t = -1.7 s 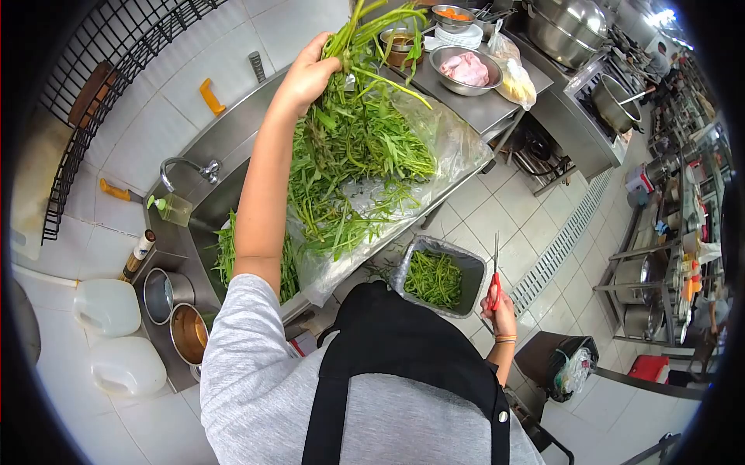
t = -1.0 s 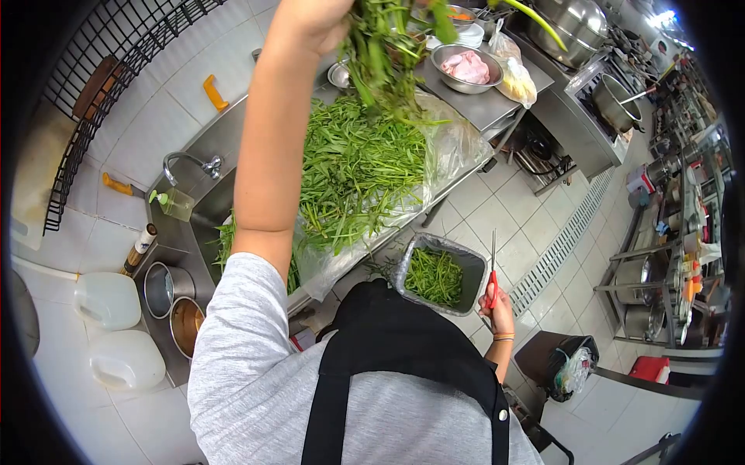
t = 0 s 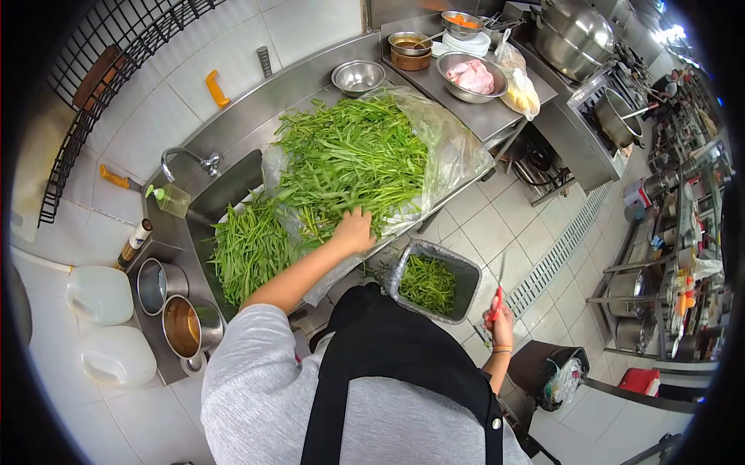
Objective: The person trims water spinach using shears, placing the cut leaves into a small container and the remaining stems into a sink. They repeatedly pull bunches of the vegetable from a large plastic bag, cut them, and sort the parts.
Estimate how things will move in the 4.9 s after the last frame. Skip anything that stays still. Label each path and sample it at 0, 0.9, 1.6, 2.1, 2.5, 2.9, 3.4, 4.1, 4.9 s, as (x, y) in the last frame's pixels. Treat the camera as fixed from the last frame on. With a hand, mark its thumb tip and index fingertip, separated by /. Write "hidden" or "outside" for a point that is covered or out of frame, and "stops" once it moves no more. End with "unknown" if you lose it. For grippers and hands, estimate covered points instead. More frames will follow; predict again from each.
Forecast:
red-handled kitchen shears: (499, 291) (409, 223) (401, 210) (393, 225) (387, 221) (392, 216) (392, 219) (390, 224) (390, 215)
left hand: (369, 233)/(366, 217) (350, 189)/(342, 186) (340, 162)/(336, 164) (362, 203)/(358, 194) (367, 197)/(361, 192) (357, 176)/(351, 168) (365, 185)/(356, 173) (353, 189)/(360, 190) (343, 171)/(336, 165)
right hand: (496, 297)/(491, 310) (402, 227)/(409, 245) (403, 212)/(403, 233) (397, 223)/(395, 249) (390, 224)/(392, 247) (397, 215)/(392, 242) (396, 220)/(390, 245) (396, 224)/(393, 248) (388, 216)/(392, 237)

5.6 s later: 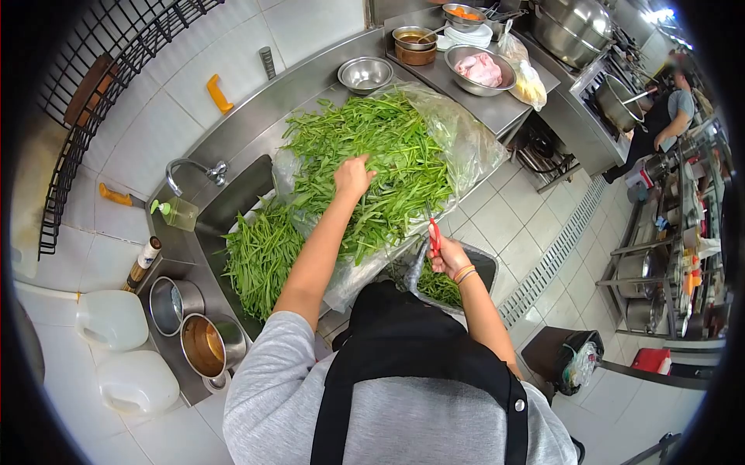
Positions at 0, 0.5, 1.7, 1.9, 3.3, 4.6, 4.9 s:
red-handled kitchen shears: (433, 227) (432, 205) (425, 206) (419, 193) (412, 209) (417, 212) (422, 217)
left hand: (369, 166)/(366, 156) (383, 198)/(380, 187) (391, 172)/(383, 159) (393, 173)/(384, 158) (304, 205)/(301, 194) (372, 170)/(375, 165) (377, 185)/(373, 182)
right hand: (431, 225)/(436, 245) (429, 207)/(434, 229) (424, 204)/(428, 229) (418, 194)/(425, 217) (411, 208)/(420, 231) (417, 214)/(419, 237) (420, 218)/(427, 240)

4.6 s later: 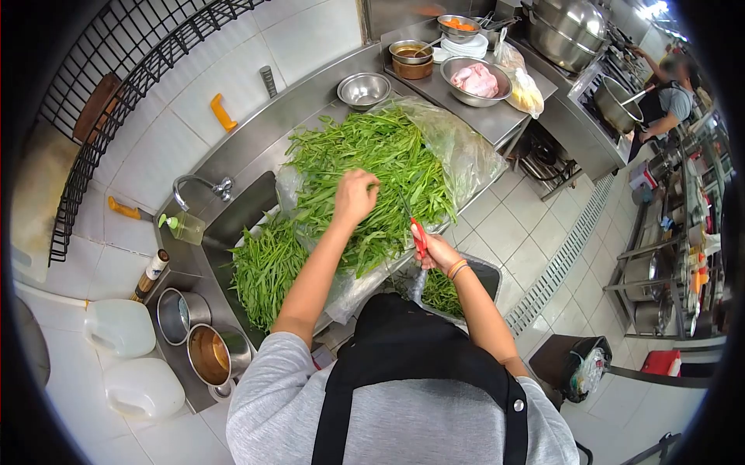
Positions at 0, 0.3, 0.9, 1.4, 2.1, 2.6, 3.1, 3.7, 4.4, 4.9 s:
red-handled kitchen shears: (414, 224) (419, 230) (408, 225) (409, 217) (410, 224) (415, 218) (404, 221) (386, 209) (413, 223) (421, 226)
handful of cut water spinach leaves: hidden hidden hidden hidden hidden hidden hidden hidden (364, 197) (370, 180)
left hand: (370, 185)/(372, 180) (376, 199)/(372, 197) (369, 191)/(363, 179) (379, 187)/(370, 176) (380, 212)/(377, 203) (370, 184)/(353, 168) (377, 198)/(365, 185) (354, 208)/(342, 196) (359, 195)/(355, 173) (353, 180)/(351, 163)
right hand: (414, 227)/(418, 249) (417, 231)/(425, 252) (406, 228)/(414, 246) (413, 214)/(413, 242) (413, 222)/(415, 246) (415, 212)/(419, 238) (405, 217)/(412, 244) (387, 214)/(397, 233) (414, 228)/(423, 247) (420, 231)/(426, 249)

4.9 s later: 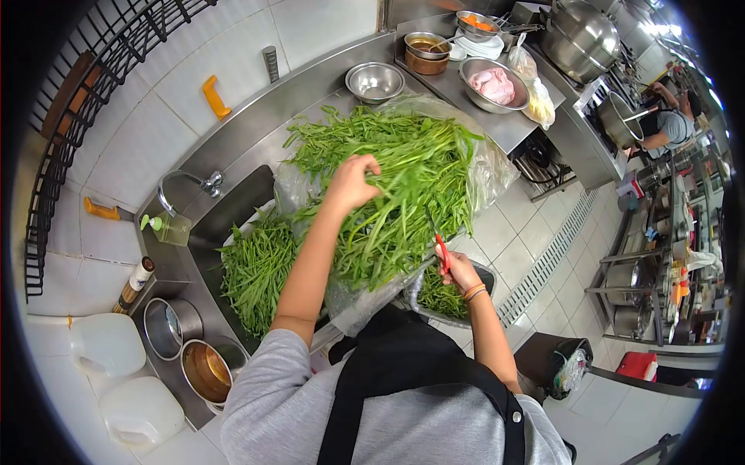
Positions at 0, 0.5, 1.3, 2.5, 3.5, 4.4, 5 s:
red-handled kitchen shears: (439, 241) (435, 226) (453, 224) (431, 236) (443, 212) (433, 218) (445, 231)
handful of cut water spinach leaves: (393, 193) (326, 224) (326, 224) (326, 224) hidden hidden hidden
left hand: (373, 189)/(372, 171) (391, 199)/(387, 195) (419, 192)/(415, 186) (388, 199)/(380, 199) (393, 172)/(381, 162) (404, 234)/(399, 222) (415, 187)/(406, 182)
right hand: (439, 247)/(442, 264) (435, 230)/(438, 253) (454, 222)/(449, 250) (437, 232)/(443, 259) (440, 219)/(447, 239) (428, 225)/(441, 247) (442, 241)/(451, 261)

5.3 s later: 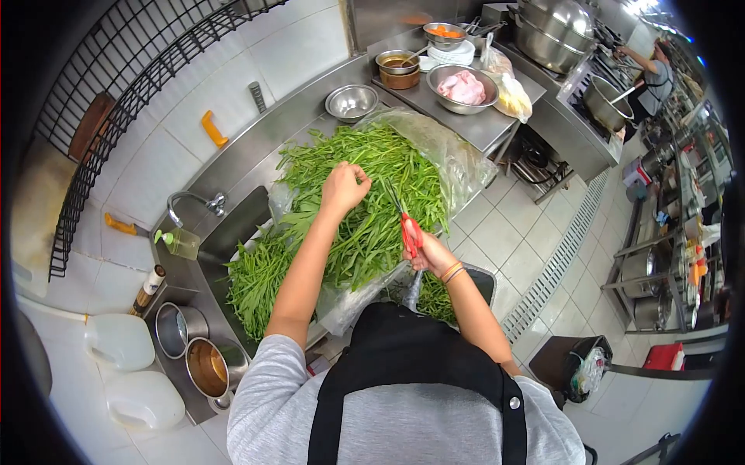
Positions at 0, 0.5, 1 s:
left hand: (367, 182)/(360, 180) (342, 161)/(345, 155) (369, 177)/(363, 171)
right hand: (409, 220)/(410, 246) (399, 211)/(406, 236) (411, 201)/(413, 230)

